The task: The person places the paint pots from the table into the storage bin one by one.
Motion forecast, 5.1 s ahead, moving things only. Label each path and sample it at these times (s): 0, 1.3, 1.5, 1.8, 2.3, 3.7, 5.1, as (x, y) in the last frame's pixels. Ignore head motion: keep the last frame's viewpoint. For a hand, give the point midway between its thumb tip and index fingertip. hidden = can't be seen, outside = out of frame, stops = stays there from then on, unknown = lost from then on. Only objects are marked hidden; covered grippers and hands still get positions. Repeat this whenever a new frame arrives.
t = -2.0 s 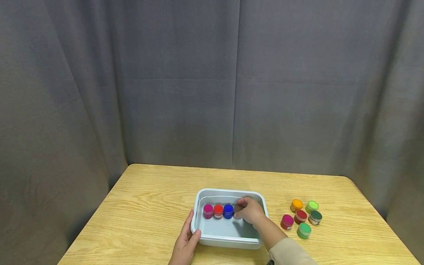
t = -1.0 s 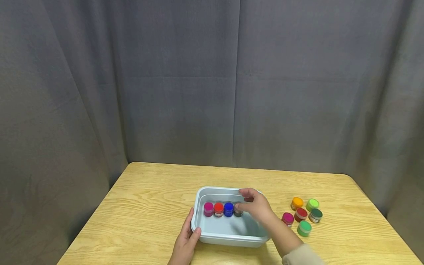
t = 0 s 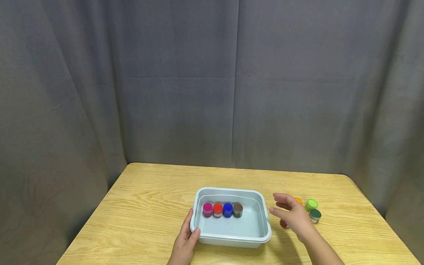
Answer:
mint green paint pot: hidden (303, 229) (303, 229) (303, 228) (304, 228) (252, 199) (210, 215)
right hand: (268, 198) (297, 213) (297, 216) (296, 218) (296, 218) (248, 194) (209, 211)

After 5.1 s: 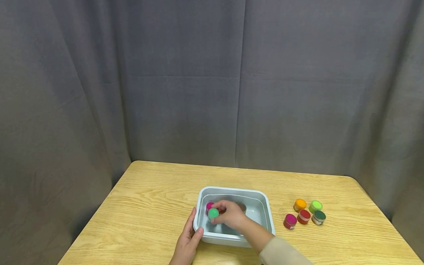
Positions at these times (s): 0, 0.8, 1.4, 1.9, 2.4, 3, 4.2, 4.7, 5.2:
right hand: (212, 210) (209, 212) (213, 208) (230, 200) (252, 196) (278, 201) (285, 212) (285, 213) (285, 206)

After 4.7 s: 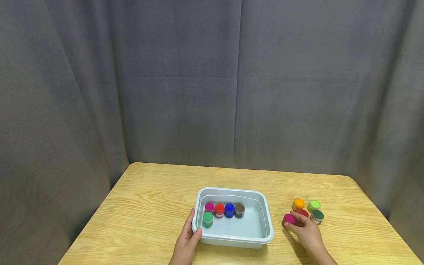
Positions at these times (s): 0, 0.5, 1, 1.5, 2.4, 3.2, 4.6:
magenta paint pot: (289, 221) (288, 214) (280, 204) (265, 201) (233, 206) (221, 217) (218, 219)
right hand: (284, 212) (283, 206) (275, 197) (261, 195) (231, 201) (219, 212) (223, 207)

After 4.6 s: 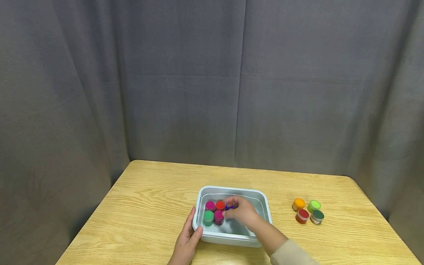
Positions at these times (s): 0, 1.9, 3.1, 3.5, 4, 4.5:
dark green paint pot: (317, 216) hidden (318, 217) (318, 216) (318, 209) (298, 201)
right hand: (224, 205) (301, 198) (310, 208) (310, 209) (312, 201) (292, 194)

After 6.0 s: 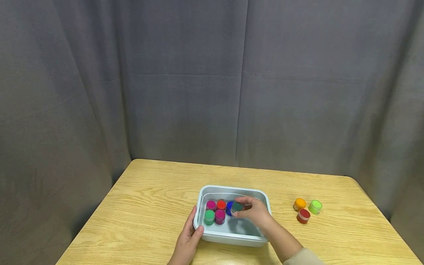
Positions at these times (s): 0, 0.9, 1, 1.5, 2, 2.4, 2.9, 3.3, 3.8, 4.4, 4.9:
dark green paint pot: (237, 209) (232, 214) stops
right hand: (234, 204) (230, 210) (230, 211) (229, 210) (234, 203) (245, 196) (269, 192) (286, 194) (298, 199) (299, 203) (297, 206)

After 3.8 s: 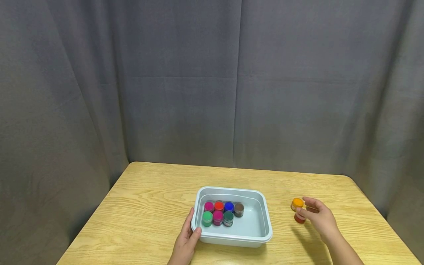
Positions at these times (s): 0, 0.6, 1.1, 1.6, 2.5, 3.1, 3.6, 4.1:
dark red paint pot: (300, 216) (300, 216) (300, 215) (300, 213) (271, 199) (247, 204) (240, 210) (239, 214)
right hand: (295, 199) (296, 203) (295, 206) (294, 204) (267, 192) (244, 198) (236, 205) (235, 210)

